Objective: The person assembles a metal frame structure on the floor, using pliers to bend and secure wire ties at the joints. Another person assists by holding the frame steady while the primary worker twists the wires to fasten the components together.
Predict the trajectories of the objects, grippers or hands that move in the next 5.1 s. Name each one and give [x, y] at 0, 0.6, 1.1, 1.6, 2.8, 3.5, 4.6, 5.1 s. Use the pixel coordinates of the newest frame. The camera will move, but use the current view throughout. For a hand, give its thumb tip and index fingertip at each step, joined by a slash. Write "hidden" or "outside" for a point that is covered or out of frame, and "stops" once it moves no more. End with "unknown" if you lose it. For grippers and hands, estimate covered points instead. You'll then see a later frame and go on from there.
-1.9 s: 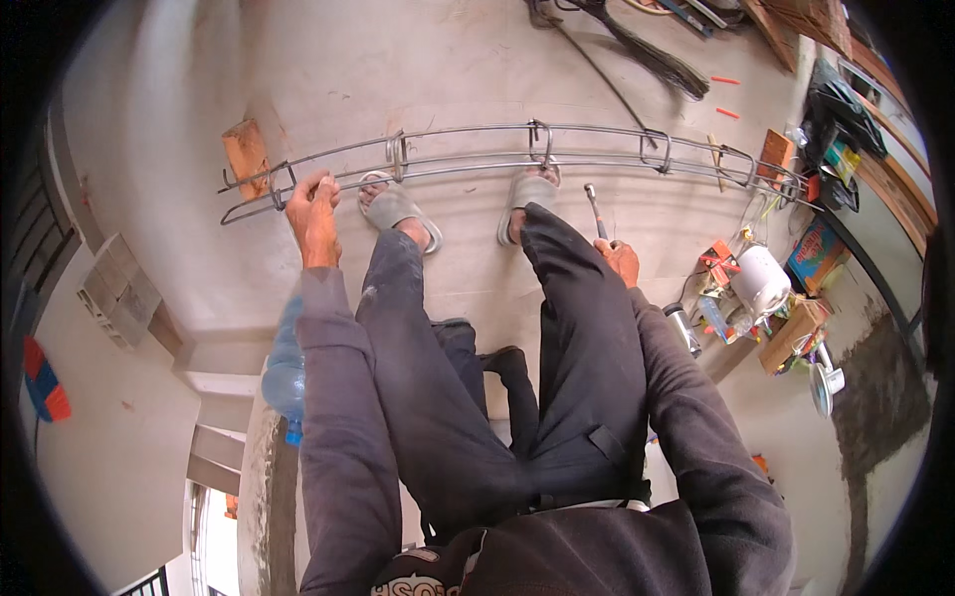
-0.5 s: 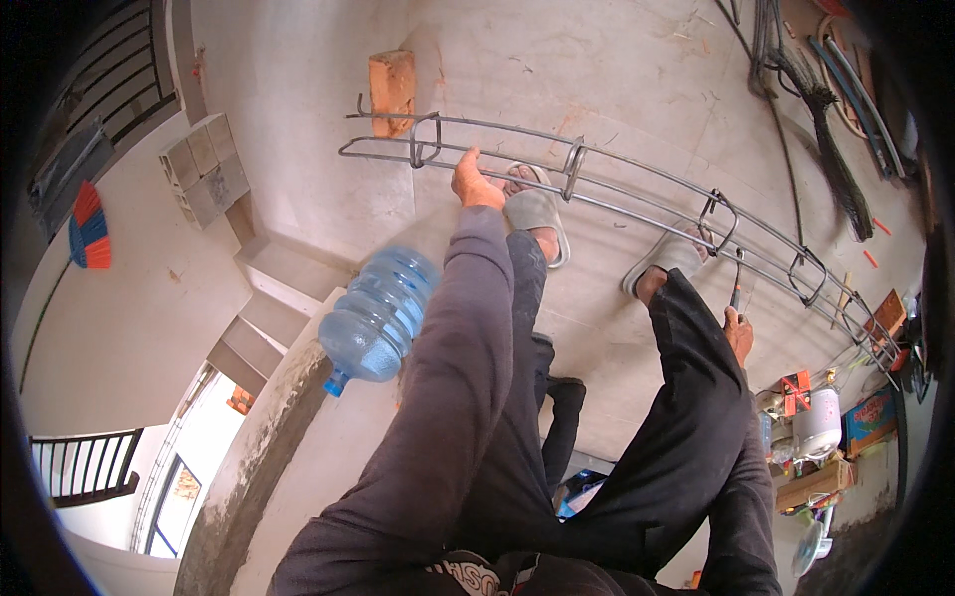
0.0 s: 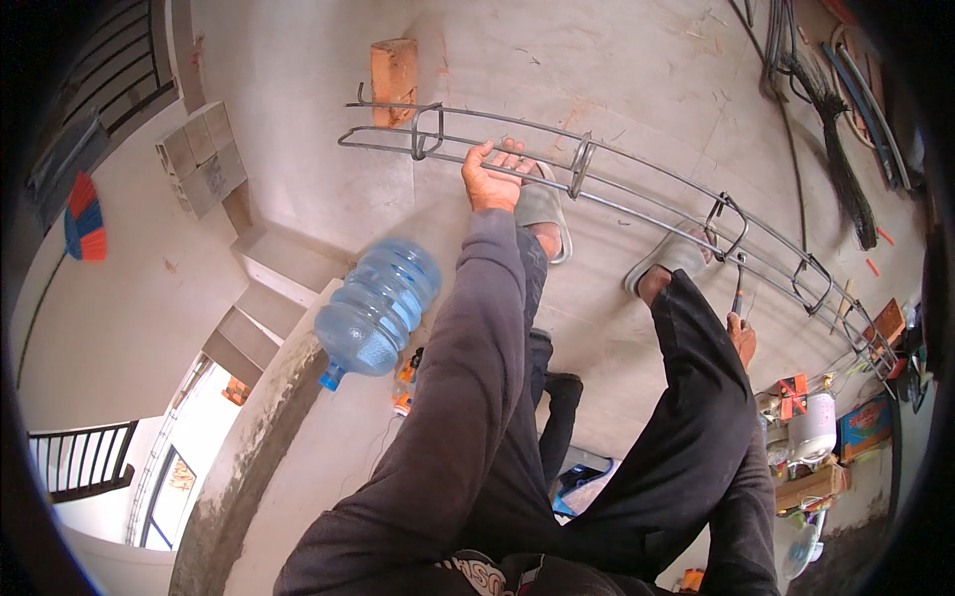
steel rebar cage frame: [646, 188] [647, 172] [648, 171] [644, 169] [651, 164] [646, 164] stops
metal pliers: [739, 288] [741, 286] [751, 271] [750, 258] hidden hidden [711, 271] [711, 271]
looped bundle of tie wire: hidden hidden hidden hidden [746, 200] [741, 178] [733, 169] [736, 168]
left hand: [486, 144]/[489, 142] [488, 124]/[492, 125] [487, 118]/[486, 125] [499, 117]/[499, 131] [535, 92]/[528, 91] [543, 105]/[538, 107] [538, 98]/[532, 100] [382, 100]/[376, 94]
right hand: [732, 316]/[732, 330] [732, 315]/[734, 331] [737, 293]/[741, 311] [729, 281]/[744, 291] [674, 151]/[675, 152] [679, 155]/[680, 151] [675, 158]/[680, 154] [672, 161]/[679, 157]

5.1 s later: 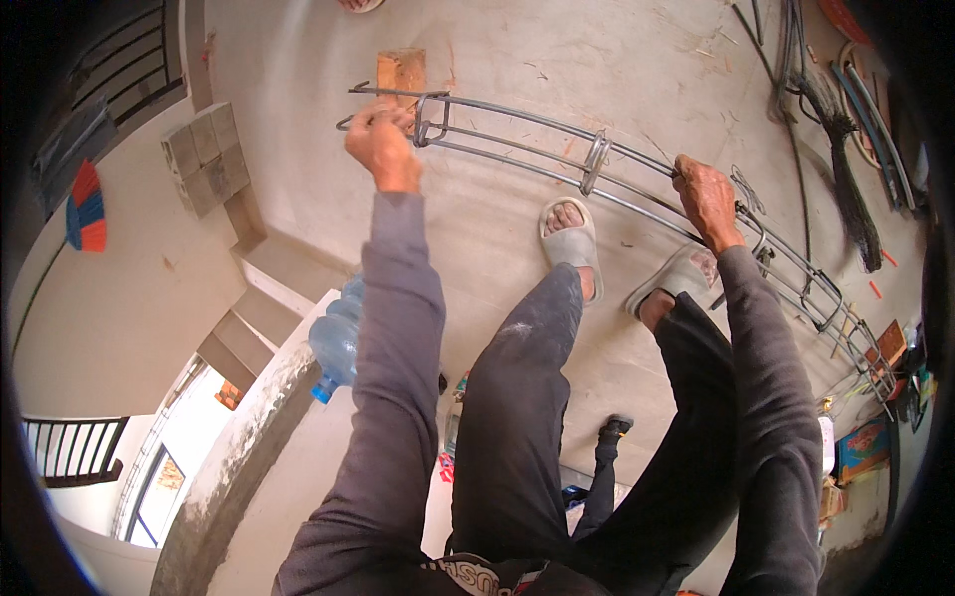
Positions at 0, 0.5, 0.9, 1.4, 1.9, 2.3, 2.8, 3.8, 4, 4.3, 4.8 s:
looped bundle of tie wire: [745, 189] [744, 189] [745, 182] [748, 185] [748, 187] [749, 191] [757, 193] [764, 183] [778, 248] [782, 334] [645, 371]
left hand: [388, 107]/[382, 100] [401, 78]/[401, 79] [386, 85]/[393, 83] [409, 84]/[414, 88] [418, 98]/[416, 97] [421, 96]/[416, 96] [423, 97]/[415, 97] [417, 102]/[410, 102] [420, 96]/[418, 99] [427, 104]/[420, 102] [451, 99]/[448, 98]
right hand: [680, 181]/[688, 177] [683, 180]/[691, 180] [682, 179]/[690, 177] [683, 181]/[690, 178] [684, 187]/[688, 181] [687, 187]/[691, 182] [693, 188]/[696, 184] [659, 216]/[674, 201] [679, 269]/[701, 250] [692, 304]/[705, 296] [537, 325]/[554, 318]

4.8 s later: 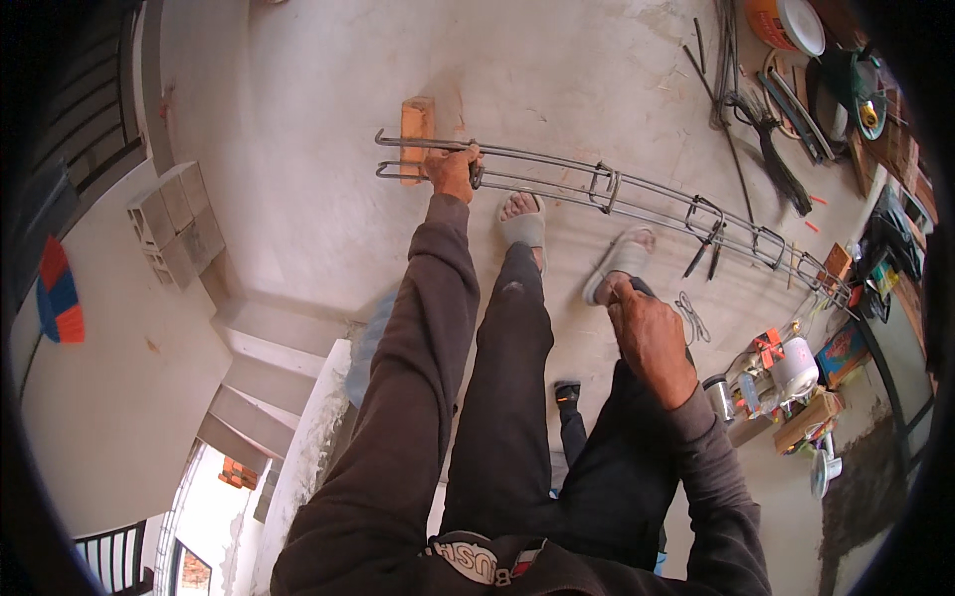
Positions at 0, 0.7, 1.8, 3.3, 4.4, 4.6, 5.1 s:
steel rebar cage frame: [651, 200] [654, 202] [628, 193] stops
looped bundle of tie wire: [689, 317] [569, 282] [486, 212] [539, 245] [537, 219] [540, 216] [547, 213]
left hand: [476, 145]/[472, 144] [467, 145]/[460, 146] [471, 154]/[470, 155] [455, 155]/[455, 151] stops
right hand: [615, 310]/[624, 302] [541, 211]/[523, 201] [500, 157]/[497, 160] [467, 187]/[471, 193] [480, 169]/[488, 160] [481, 167]/[488, 157] [483, 164]/[487, 151]

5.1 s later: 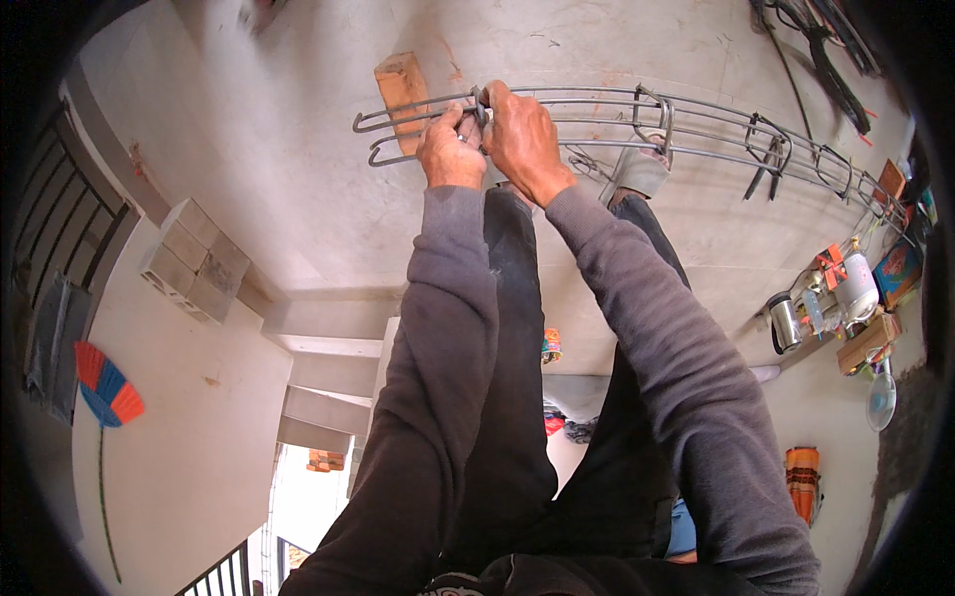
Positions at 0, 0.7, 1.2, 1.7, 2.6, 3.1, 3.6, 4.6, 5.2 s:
looped bundle of tie wire: [588, 165] [569, 150] [555, 139] [550, 139] [557, 137] [617, 74] [602, 54] [590, 77] [587, 80]
left hand: [453, 106]/[450, 103] [450, 90]/[449, 84] [452, 88]/[450, 82] [452, 89]/[442, 81] [476, 92]/[468, 85] [475, 90]/[463, 88] [480, 86]/[467, 87] stops
right hand: [495, 120]/[495, 103] [474, 73]/[467, 63] [466, 74]/[469, 73] [467, 69]/[475, 72] [471, 68]/[481, 74] [493, 43]/[496, 42] [499, 55]/[497, 52] [518, 137]/[498, 107] [601, 113]/[589, 90]

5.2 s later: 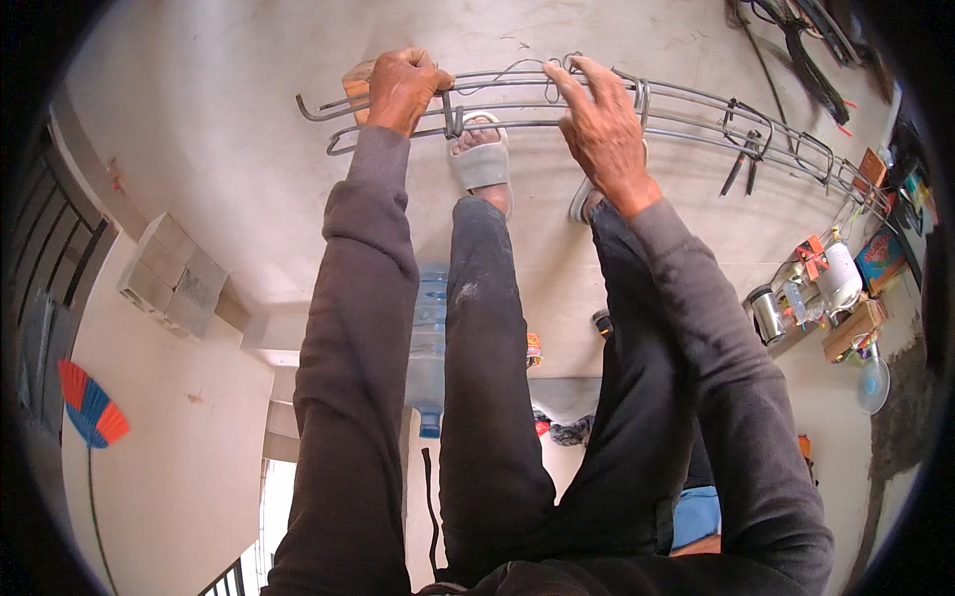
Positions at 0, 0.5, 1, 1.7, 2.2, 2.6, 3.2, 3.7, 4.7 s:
looped bundle of tie wire: [558, 77] [546, 92] [544, 86] [565, 108] [572, 106] [570, 108] [567, 95] [569, 91] [514, 22]
left hand: [449, 81]/[438, 82] [452, 79]/[438, 83] [452, 79]/[439, 80] [452, 77]/[438, 82] [453, 93]/[439, 83] [459, 101]/[444, 83] [445, 95]/[443, 75] [446, 90]/[448, 72] [474, 94]/[453, 90]
right hand: [573, 110]/[560, 87] [551, 83]/[529, 59] [557, 83]/[546, 63] [478, 117]/[476, 99] [474, 98]/[469, 96] [475, 93]/[461, 93] [466, 93]/[462, 100] [465, 91]/[471, 100] [420, 89]/[424, 77]

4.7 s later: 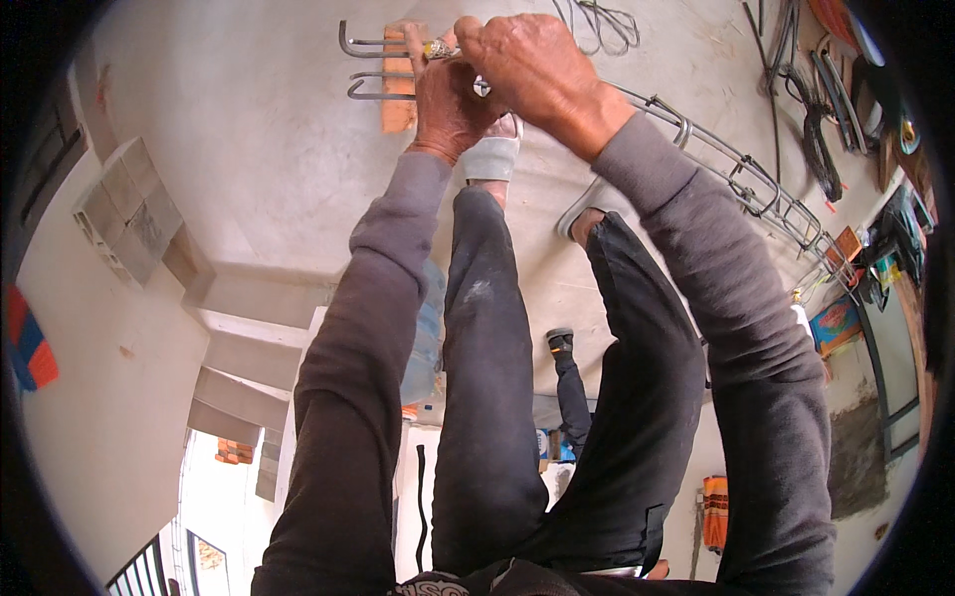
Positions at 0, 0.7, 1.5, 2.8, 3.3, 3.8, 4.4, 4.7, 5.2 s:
steel rebar cage frame: [695, 134] [652, 125] [682, 142] [696, 147] stops
looped bundle of tie wire: [603, 25] [631, 2] [594, 91] [590, 106] [594, 88] [588, 87] [605, 51] stops
left hand: [519, 81]/[495, 71] [516, 58]/[513, 63] [511, 56]/[501, 58] [356, 46]/[350, 46] [475, 59]/[459, 36] [513, 57]/[504, 40] [513, 51]/[502, 43] [472, 57]/[462, 49] [468, 56]/[454, 49]
right hand: [478, 57]/[486, 46] [529, 15]/[541, 12] [573, 31]/[551, 19] [579, 81]/[578, 86] [577, 77]/[581, 81] [579, 74]/[581, 78] stops

